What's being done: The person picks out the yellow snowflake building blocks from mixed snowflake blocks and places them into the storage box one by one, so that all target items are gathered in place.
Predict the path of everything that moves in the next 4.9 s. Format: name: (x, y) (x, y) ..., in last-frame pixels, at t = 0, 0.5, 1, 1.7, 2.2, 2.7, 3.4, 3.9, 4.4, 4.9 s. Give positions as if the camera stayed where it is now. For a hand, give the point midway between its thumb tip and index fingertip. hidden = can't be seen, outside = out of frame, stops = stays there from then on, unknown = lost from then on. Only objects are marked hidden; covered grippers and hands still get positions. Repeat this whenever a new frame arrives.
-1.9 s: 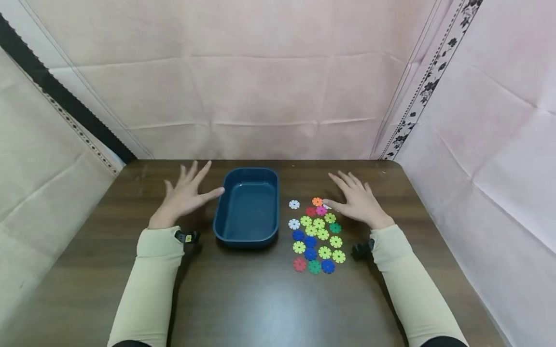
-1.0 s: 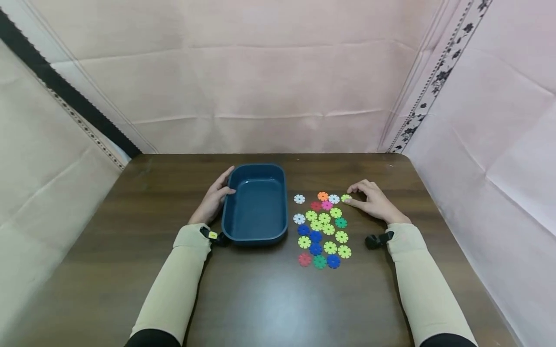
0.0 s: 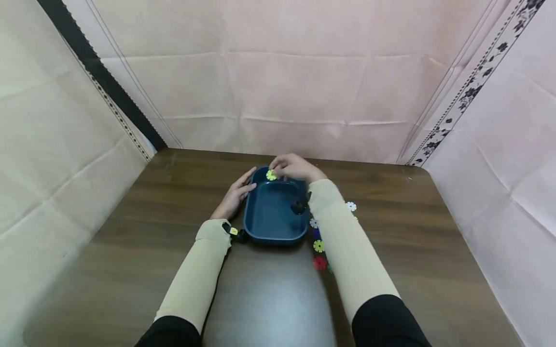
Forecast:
yellow snowflake block: (271, 174) (263, 189) stops
yellow snowflake block: (352, 220) (352, 220) (352, 220) (352, 220) (352, 218) (353, 215) (355, 212) (357, 208) (359, 204) (305, 181)
right hand: (271, 170) (262, 184) (312, 173) (352, 214) (352, 215) (353, 213) (352, 214) (357, 206) (360, 201) (304, 178)

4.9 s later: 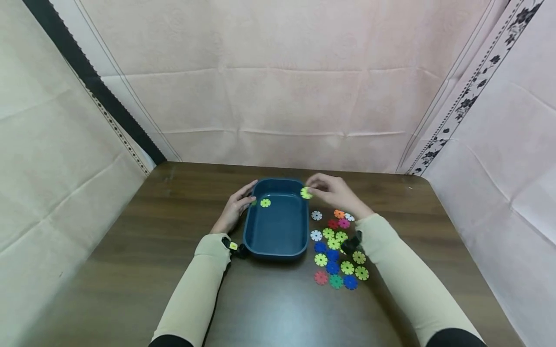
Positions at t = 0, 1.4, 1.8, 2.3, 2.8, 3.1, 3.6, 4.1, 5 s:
yellow snowflake block: (306, 193) (278, 200) stops
right hand: (305, 189) (276, 196) (285, 187) (329, 209) (330, 224) (327, 230) (327, 231) (328, 230) (330, 223)

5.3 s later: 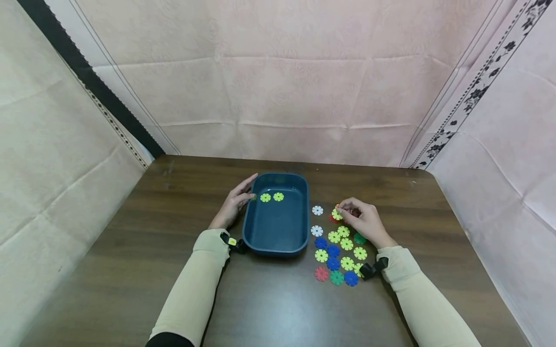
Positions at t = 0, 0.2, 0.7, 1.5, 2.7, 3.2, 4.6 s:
yellow snowflake block: (337, 214) (338, 213) (325, 200) (291, 198) stops
right hand: (336, 211) (338, 210) (326, 197) (284, 194) (356, 213) (344, 232) (344, 231)

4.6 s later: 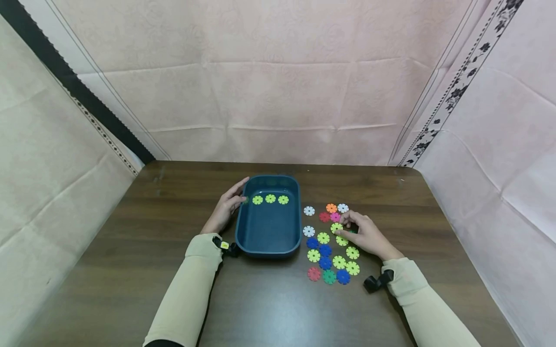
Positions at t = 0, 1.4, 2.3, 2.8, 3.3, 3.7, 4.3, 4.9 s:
yellow snowflake block: (336, 227) (313, 219) (254, 210) stops
right hand: (336, 230) (314, 216) (249, 205) (254, 203) (290, 194) (324, 210) (328, 233) (324, 237)

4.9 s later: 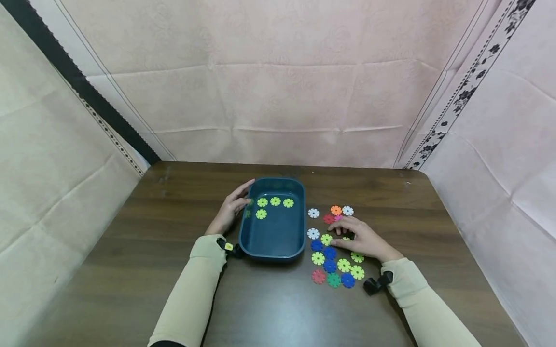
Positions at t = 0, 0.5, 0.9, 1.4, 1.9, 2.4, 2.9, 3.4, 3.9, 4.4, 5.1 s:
yellow snowflake block: (327, 239) (328, 240) (329, 241) (330, 239) (331, 236) (319, 220) (276, 208) (277, 213) stops
right hand: (328, 239) (327, 241) (328, 240) (331, 238) (331, 234) (318, 216) (273, 205) (272, 204) (320, 207) (345, 235) (344, 241)

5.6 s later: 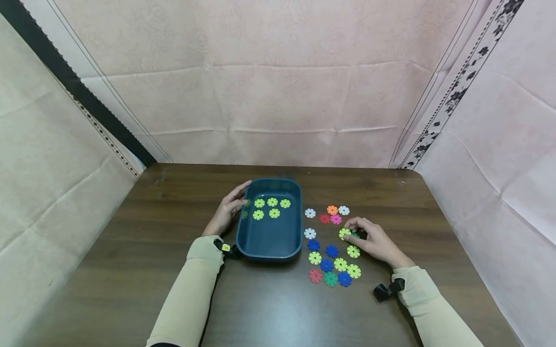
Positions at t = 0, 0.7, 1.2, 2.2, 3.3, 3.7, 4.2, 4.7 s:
yellow snowflake block: (344, 234) (345, 235) (345, 235) (341, 227) (285, 211) stops
right hand: (343, 234) (343, 233) (343, 233) (339, 224) (280, 207) (295, 196) (354, 215) (354, 248)

